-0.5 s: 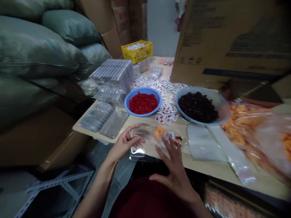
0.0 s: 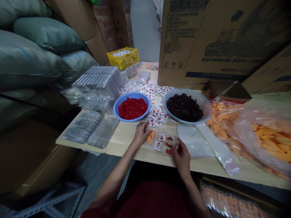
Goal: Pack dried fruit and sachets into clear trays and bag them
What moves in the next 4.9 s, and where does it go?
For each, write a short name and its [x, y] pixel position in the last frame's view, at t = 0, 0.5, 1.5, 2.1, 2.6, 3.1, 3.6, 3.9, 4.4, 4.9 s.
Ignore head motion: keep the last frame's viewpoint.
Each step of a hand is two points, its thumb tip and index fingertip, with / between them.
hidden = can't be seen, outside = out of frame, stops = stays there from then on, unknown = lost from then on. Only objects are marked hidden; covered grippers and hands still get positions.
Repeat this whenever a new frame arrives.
clear tray filled with fruit and sachets: [161, 142] [160, 147] [148, 142] [169, 143] [174, 155] [172, 150] [167, 146] [160, 146] [147, 142] [148, 142]
clear plastic tray lid: [161, 141] [160, 146] [148, 141] [169, 143] [174, 154] [172, 150] [167, 146] [160, 145] [147, 142] [148, 141]
clear plastic bag: [195, 141] [195, 141] [189, 138] [191, 141] [189, 140] stops
left hand: [151, 131]/[149, 124] [149, 138]/[146, 135] [143, 144]/[143, 140] [162, 145]/[159, 140] [168, 153]/[163, 149] [168, 150]/[164, 145] [163, 147]/[159, 143] [155, 146]/[151, 142] [143, 146]/[140, 141] [144, 145]/[141, 141]
right hand: [173, 145]/[178, 138] [174, 147]/[179, 137] [186, 145]/[186, 148] [191, 146]/[192, 149] [191, 146]/[190, 146] [190, 146]/[190, 143] [186, 146]/[187, 145] [183, 146]/[186, 145] [188, 148]/[186, 150] [186, 147]/[187, 149]

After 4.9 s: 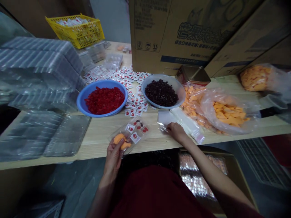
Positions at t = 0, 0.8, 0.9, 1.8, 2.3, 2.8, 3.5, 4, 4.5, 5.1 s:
clear tray filled with fruit and sachets: [130, 134] [135, 133] [135, 133] [144, 127] [153, 129] [159, 136] [160, 137] [161, 132] [167, 128] [158, 126]
clear plastic tray lid: [130, 134] [135, 133] [135, 133] [144, 126] [153, 128] [159, 135] [160, 136] [161, 131] [167, 128] [158, 125]
clear plastic bag: [167, 122] [168, 126] [168, 126] [167, 124] [168, 125] [167, 125] [166, 125] [169, 126] [169, 127] [159, 126]
left hand: [126, 139]/[122, 135] [130, 137]/[127, 133] [130, 137]/[128, 133] [137, 132]/[135, 128] [146, 133]/[143, 128] [155, 140]/[150, 134] [158, 137]/[155, 134] [156, 134]/[153, 132] unknown
right hand: [166, 130]/[167, 132] [169, 130]/[171, 129] [170, 130]/[171, 130] [168, 130]/[169, 130] [171, 127]/[172, 131] [172, 124]/[173, 127] [169, 126]/[168, 128] [176, 134]/[175, 135] [165, 141]/[162, 143] [170, 134]/[176, 124]

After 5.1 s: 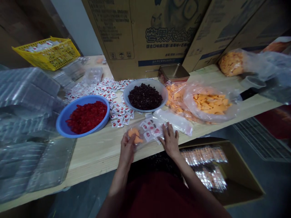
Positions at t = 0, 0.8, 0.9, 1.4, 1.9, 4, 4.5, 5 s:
clear tray filled with fruit and sachets: [145, 131] [135, 140] [135, 142] [134, 138] [140, 147] hidden hidden hidden
clear plastic tray lid: [145, 131] [135, 139] [135, 142] [134, 137] [140, 146] hidden hidden hidden
clear plastic bag: [146, 131] [135, 140] [135, 142] [133, 139] [140, 147] hidden hidden hidden
clear compartment tray: hidden hidden hidden hidden hidden [2, 179] [2, 177] outside
left hand: [136, 134]/[134, 130] [124, 149]/[125, 146] [121, 153]/[125, 150] [122, 156]/[124, 159] [135, 149]/[137, 144] [12, 174]/[13, 179] [11, 179]/[16, 177] outside
right hand: [160, 136]/[163, 125] [132, 163]/[127, 147] [134, 161]/[128, 148] [135, 160]/[126, 155] [150, 154]/[144, 143] unknown

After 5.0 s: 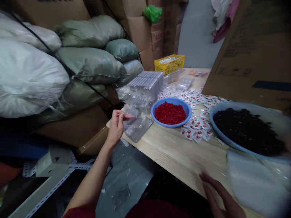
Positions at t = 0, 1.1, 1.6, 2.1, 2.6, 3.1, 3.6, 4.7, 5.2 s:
clear compartment tray: [132, 113] [198, 155] stops
dark dried fruit piece: hidden hidden [249, 133] [230, 147] [212, 160] stops
red dried fruit piece: hidden hidden hidden hidden hidden [170, 112] [197, 141] [207, 163] [207, 163]
left hand: [124, 116]/[125, 116] [177, 118]/[178, 118] [214, 158]/[213, 159] [185, 125]/[186, 124] [170, 118]/[170, 118] [172, 112]/[172, 111] [201, 144]/[204, 143] [174, 121]/[174, 119] [176, 114]/[175, 115]

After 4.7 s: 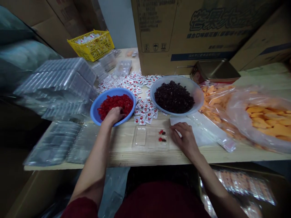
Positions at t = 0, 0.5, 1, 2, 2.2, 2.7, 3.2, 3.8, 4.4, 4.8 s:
red dried fruit pieces: hidden [123, 108] [145, 126] [160, 147] stops
white sachet with red print: hidden hidden hidden hidden [144, 116] [155, 134] [154, 133] [153, 135] stops
white sachet with red print: hidden hidden hidden hidden hidden hidden hidden [148, 133] [153, 143] [153, 146]
left hand: [126, 116]/[125, 114] [123, 109]/[123, 110] [143, 130]/[146, 126] [145, 117]/[145, 113] [145, 120]/[146, 117] [152, 136]/[152, 136] [149, 119]/[148, 119] [147, 135]/[149, 129] [153, 147]/[156, 142] [149, 147]/[151, 143]
right hand: [172, 131]/[168, 130] [162, 135]/[159, 134] [177, 146]/[173, 145] [180, 148]/[174, 144] [176, 153]/[171, 149] [161, 143]/[157, 141] [154, 135]/[152, 131] [167, 138]/[164, 131] [174, 155]/[169, 147] [169, 155]/[163, 147]

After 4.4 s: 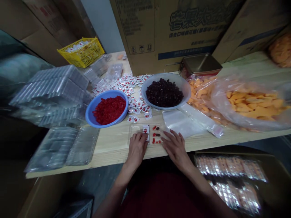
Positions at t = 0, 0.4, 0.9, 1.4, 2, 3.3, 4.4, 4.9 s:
left hand: [147, 142]/[149, 137] [142, 142]/[145, 138] [144, 144]/[145, 136] [146, 148]/[148, 140] [133, 146]/[130, 138] [143, 139]/[140, 131] unknown
right hand: [166, 146]/[161, 139] [162, 147]/[156, 140] [159, 149]/[153, 142] [161, 147]/[154, 141] [152, 150]/[145, 145] [263, 102]/[264, 103] [255, 96]/[251, 97] unknown

